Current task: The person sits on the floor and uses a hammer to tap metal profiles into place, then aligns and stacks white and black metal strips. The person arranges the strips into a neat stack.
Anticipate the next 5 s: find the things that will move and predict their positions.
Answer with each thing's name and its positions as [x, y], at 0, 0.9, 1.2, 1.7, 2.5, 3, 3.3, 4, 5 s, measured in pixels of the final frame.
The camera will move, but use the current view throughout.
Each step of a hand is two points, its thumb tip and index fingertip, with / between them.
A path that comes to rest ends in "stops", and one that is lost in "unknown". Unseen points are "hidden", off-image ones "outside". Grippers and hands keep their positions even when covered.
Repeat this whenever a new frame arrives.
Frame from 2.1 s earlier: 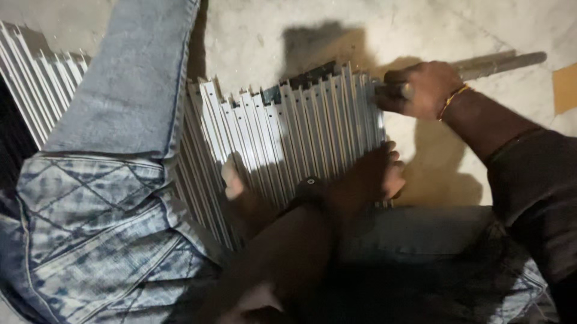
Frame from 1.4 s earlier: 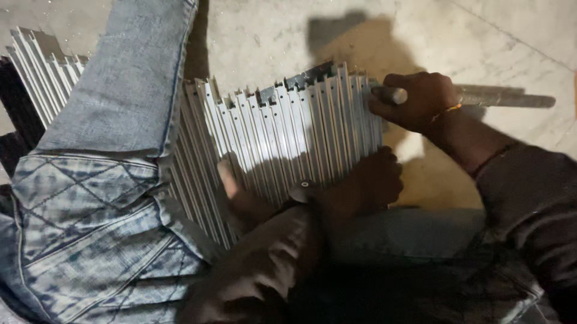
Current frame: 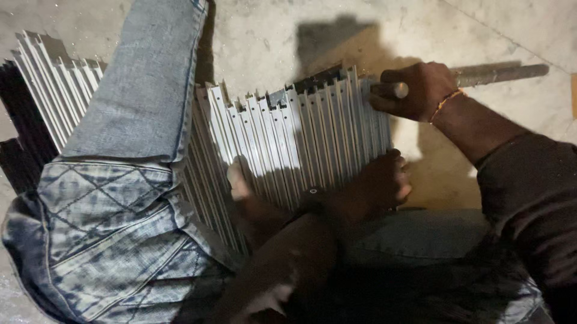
hammer with wooden handle: [463, 80] [462, 99] [453, 119] [463, 116] [457, 79] [454, 43] [449, 100] [446, 109] [448, 54]
left hand: [399, 199]/[391, 192] [398, 191]/[392, 185] [403, 187]/[397, 177] [402, 191]/[397, 183] [404, 196]/[397, 190] [406, 195]/[400, 191] [403, 190]/[399, 184] [403, 186]/[399, 177] [406, 193]/[400, 189]
right hand: [374, 106]/[390, 88] [362, 99]/[385, 92] [363, 97]/[383, 101] [369, 119]/[389, 110] [368, 102]/[379, 82] [372, 105]/[381, 79] [354, 93]/[378, 89] [357, 106]/[373, 99] [357, 99]/[371, 80]

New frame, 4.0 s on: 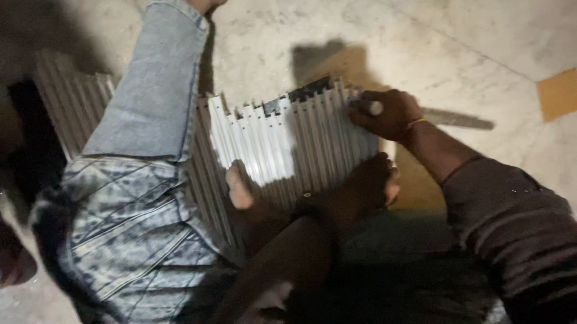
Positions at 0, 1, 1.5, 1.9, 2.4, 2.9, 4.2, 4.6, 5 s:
hammer with wooden handle: [429, 116] [427, 67] [433, 94] [423, 113] [442, 126] [436, 132] [373, 125] [407, 132] [403, 133]
left hand: [394, 191]/[391, 183] [397, 197]/[391, 193] [398, 189]/[395, 177] [397, 194]/[392, 184] [391, 200]/[383, 190] [301, 105]/[307, 83] [190, 73]/[124, 17] [192, 70]/[126, 16] [193, 70]/[129, 17]
right hand: [347, 115]/[362, 110] [347, 109]/[360, 92] [337, 108]/[359, 101] [334, 110]/[353, 106] [354, 133]/[362, 126] [406, 130]/[405, 107] [351, 104]/[352, 82] [381, 113]/[385, 94] [379, 114]/[382, 96]

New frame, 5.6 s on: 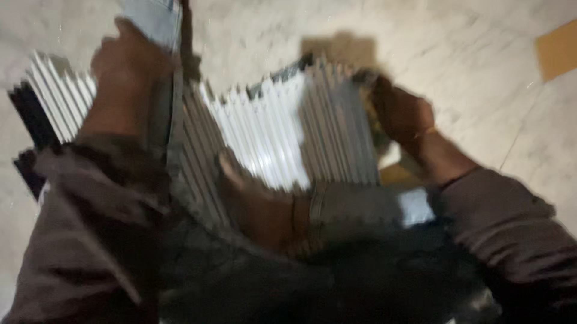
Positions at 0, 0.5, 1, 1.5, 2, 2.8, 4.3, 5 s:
hammer with wooden handle: [401, 117] [390, 119] [353, 117] [342, 120] [339, 117] [338, 123] [361, 107] [361, 107]
left hand: [181, 66]/[114, 21] [187, 62]/[118, 22] [192, 66]/[123, 21] [197, 66]/[127, 19] [196, 63]/[124, 15] [197, 64]/[130, 22] outside outside
right hand: [375, 99]/[378, 80] [366, 103]/[367, 89] [325, 101]/[326, 84] [308, 100]/[313, 88] [309, 99]/[314, 90] [305, 105]/[310, 96] [295, 201]/[286, 174] [470, 94]/[486, 30]

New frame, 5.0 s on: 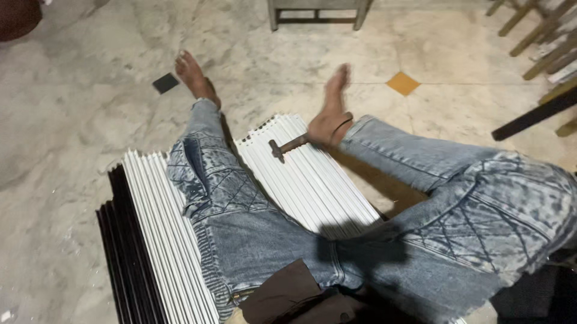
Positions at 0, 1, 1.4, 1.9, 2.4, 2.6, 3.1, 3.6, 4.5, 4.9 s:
hammer with wooden handle: [307, 138] [307, 138] [307, 138] [307, 138] [307, 138] [309, 141] [313, 150] [318, 158] [352, 111] [353, 108]
left hand: [181, 37]/[178, 50] [223, 30]/[215, 36] [270, 102]/[255, 95] [252, 318]/[230, 307] [306, 280]/[258, 298] [296, 268]/[252, 287] [240, 265]/[233, 281] [334, 141]/[342, 154] [324, 110]/[344, 110] [348, 124]/[362, 129]
right hand: [327, 79]/[333, 68] [357, 116]/[375, 100] [359, 91]/[373, 73] [302, 14]/outside [209, 149]/[180, 165] [234, 192]/[211, 217] [225, 197]/[201, 225] [204, 230]/[174, 258] [251, 162]/[255, 184] [245, 161]/[248, 184]

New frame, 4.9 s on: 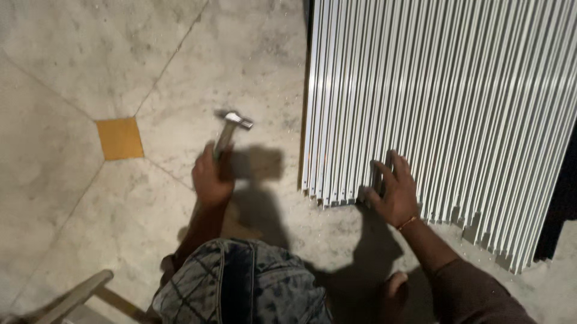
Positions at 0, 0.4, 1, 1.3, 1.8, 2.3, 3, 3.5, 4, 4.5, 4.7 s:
hammer with wooden handle: [215, 167] [183, 179] stops
white metal strip: [311, 90] [311, 90] [297, 88] [293, 83] [288, 85] [292, 91] [292, 84] [292, 78] [291, 81] [294, 83] [295, 85]
white metal strip: [318, 92] [318, 92] [318, 92] [319, 86] [310, 90] [311, 96] [305, 88] [304, 82] [300, 85] stops
left hand: [227, 158]/[219, 139] [287, 176]/[278, 155] [301, 168]/[290, 145] [296, 164]/[284, 141] [298, 165]/[289, 140] [306, 165]/[299, 140] [308, 165]/[288, 133] [307, 167]/[286, 136] [303, 161]/[286, 135] stops
right hand: [367, 189]/[378, 161] [367, 188]/[380, 162] [308, 211]/[313, 185] [302, 220]/[309, 185] [295, 218]/[301, 182] [316, 221]/[318, 190] [301, 198]/[304, 188] [309, 196]/[310, 189] [295, 210]/[298, 202] [304, 223]/[308, 193] [304, 222]/[309, 190]

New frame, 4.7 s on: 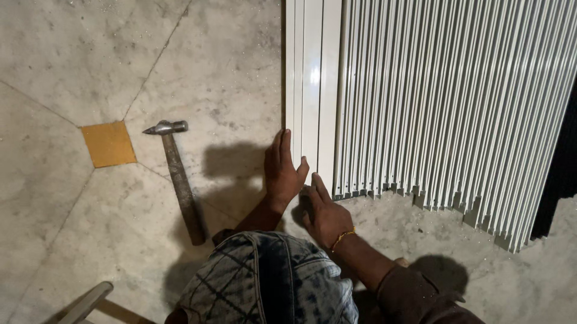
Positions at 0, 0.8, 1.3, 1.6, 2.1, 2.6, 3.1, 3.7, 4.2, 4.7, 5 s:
white metal strip: [311, 85] [309, 82] [310, 84] [308, 86] [303, 88] stops
white metal strip: [329, 88] [330, 88] [330, 88] [330, 88] [328, 94] [324, 94] [316, 96] [310, 96] stops
white metal strip: [343, 88] [343, 88] [343, 88] [343, 88] [343, 88] [343, 88] [343, 88] [345, 103] [330, 103] stops
left hand: [304, 158]/[287, 130] [307, 157]/[287, 132] [313, 161]/[286, 132] [308, 162]/[285, 131] [309, 163]/[299, 136] [308, 163]/[300, 136] [309, 163]/[300, 136] [314, 167]/[300, 136] stops
right hand: [305, 218]/[308, 186] [307, 179]/[309, 172] [304, 187]/[311, 169] [304, 200]/[307, 182] [307, 223]/[313, 198] [319, 198]/[322, 200] [311, 199]/[315, 198] [335, 198]/[328, 201] [315, 212]/[323, 201] [310, 182]/[330, 163] [318, 185]/[334, 163]

